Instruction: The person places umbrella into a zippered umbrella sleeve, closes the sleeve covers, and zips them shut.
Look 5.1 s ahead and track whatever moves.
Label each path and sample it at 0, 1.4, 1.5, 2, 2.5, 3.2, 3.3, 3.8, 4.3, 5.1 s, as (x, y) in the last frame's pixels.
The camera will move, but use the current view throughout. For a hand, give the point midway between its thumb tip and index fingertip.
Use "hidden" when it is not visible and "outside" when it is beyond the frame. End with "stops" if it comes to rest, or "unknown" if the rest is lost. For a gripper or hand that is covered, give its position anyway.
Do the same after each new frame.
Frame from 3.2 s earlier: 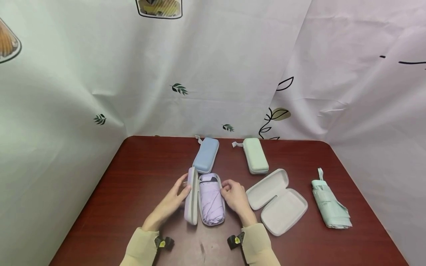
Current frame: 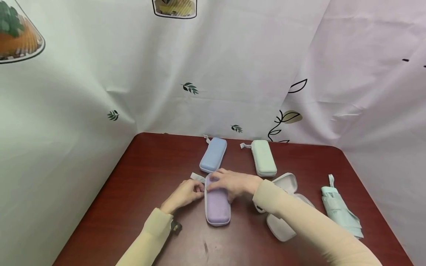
purple zippered umbrella case: (217, 199) (216, 200) (215, 199) (211, 198) (209, 195) (208, 193) (208, 192) (208, 190) (206, 195) (205, 197)
left hand: (200, 195) (200, 194) (200, 194) (195, 195) (183, 197) (179, 197) (178, 198) (185, 198) stops
right hand: (215, 199) (215, 200) (214, 200) (211, 200) (207, 197) (205, 197) (204, 194) (201, 192) stops

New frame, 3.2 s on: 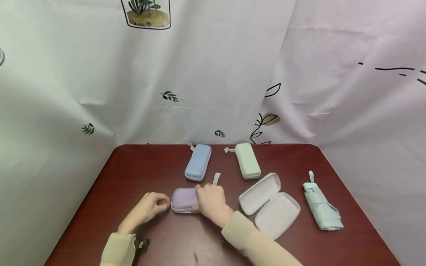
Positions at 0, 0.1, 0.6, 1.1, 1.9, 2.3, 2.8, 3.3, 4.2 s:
purple zippered umbrella case: (194, 200) (195, 199) (194, 197) (193, 203) (191, 205) (192, 209) (189, 209) (188, 206) (192, 199)
left hand: (164, 208) (164, 209) (171, 208) (171, 206) (172, 205) (173, 209) (166, 220) (160, 227) (164, 215)

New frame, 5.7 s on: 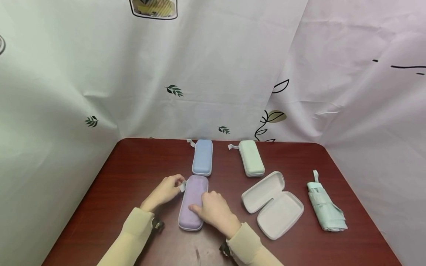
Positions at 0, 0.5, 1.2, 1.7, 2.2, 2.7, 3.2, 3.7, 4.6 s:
pale green zippered umbrella case: (273, 205) (273, 205) (273, 205) (273, 205) (273, 205) (274, 205) (270, 203) (265, 200) (260, 199)
mint green folded umbrella: (326, 207) (326, 207) (326, 207) (326, 207) (326, 208) (326, 207) (324, 208) (316, 202) (275, 210)
left hand: (179, 187) (172, 176) (205, 158) (242, 170) (260, 182) (261, 185) (254, 184) (247, 184) (239, 187)
right hand: (193, 209) (203, 201) (279, 171) (315, 184) (320, 190) (321, 196) (322, 203) (314, 196) (274, 207)

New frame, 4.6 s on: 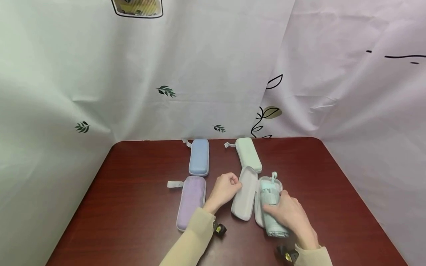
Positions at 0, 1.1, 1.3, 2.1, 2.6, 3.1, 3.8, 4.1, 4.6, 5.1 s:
left hand: (236, 187) (237, 188) (237, 188) (237, 188) (236, 189) (239, 191) (240, 189) (240, 185) (245, 183) (254, 184)
right hand: (272, 205) (272, 209) (268, 204) (269, 194) (273, 202) (271, 208) (278, 205) (287, 196) (279, 199) (278, 199)

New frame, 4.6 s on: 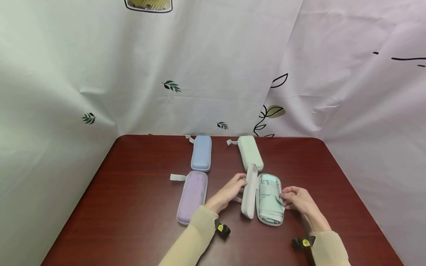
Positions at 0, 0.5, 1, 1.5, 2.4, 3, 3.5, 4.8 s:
left hand: (246, 180) (255, 181) (267, 190) (268, 194) (269, 195) (251, 189) (253, 189) (230, 199)
right hand: (279, 197) (279, 197) (282, 198) (281, 202) (278, 199) (274, 190) (270, 200) (258, 198)

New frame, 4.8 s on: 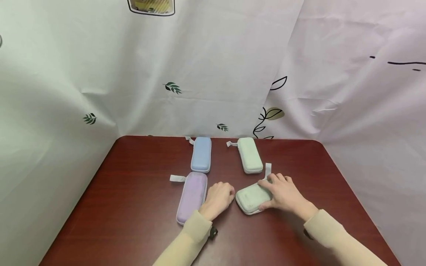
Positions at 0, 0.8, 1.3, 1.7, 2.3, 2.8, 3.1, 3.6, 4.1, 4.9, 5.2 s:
pale green zippered umbrella case: (258, 196) (257, 192) (257, 191) (256, 191) (249, 192) (248, 194) (247, 196) (245, 200) (244, 200) (251, 198) (252, 196)
left hand: (229, 200) (234, 209) (232, 204) (233, 203) (237, 206) (233, 207) (232, 206) (228, 202) (225, 199) (223, 196) (223, 196)
right hand: (257, 199) (256, 194) (255, 194) (252, 192) (244, 186) (245, 182) (243, 186) (244, 197) (246, 200) (254, 199) (255, 198)

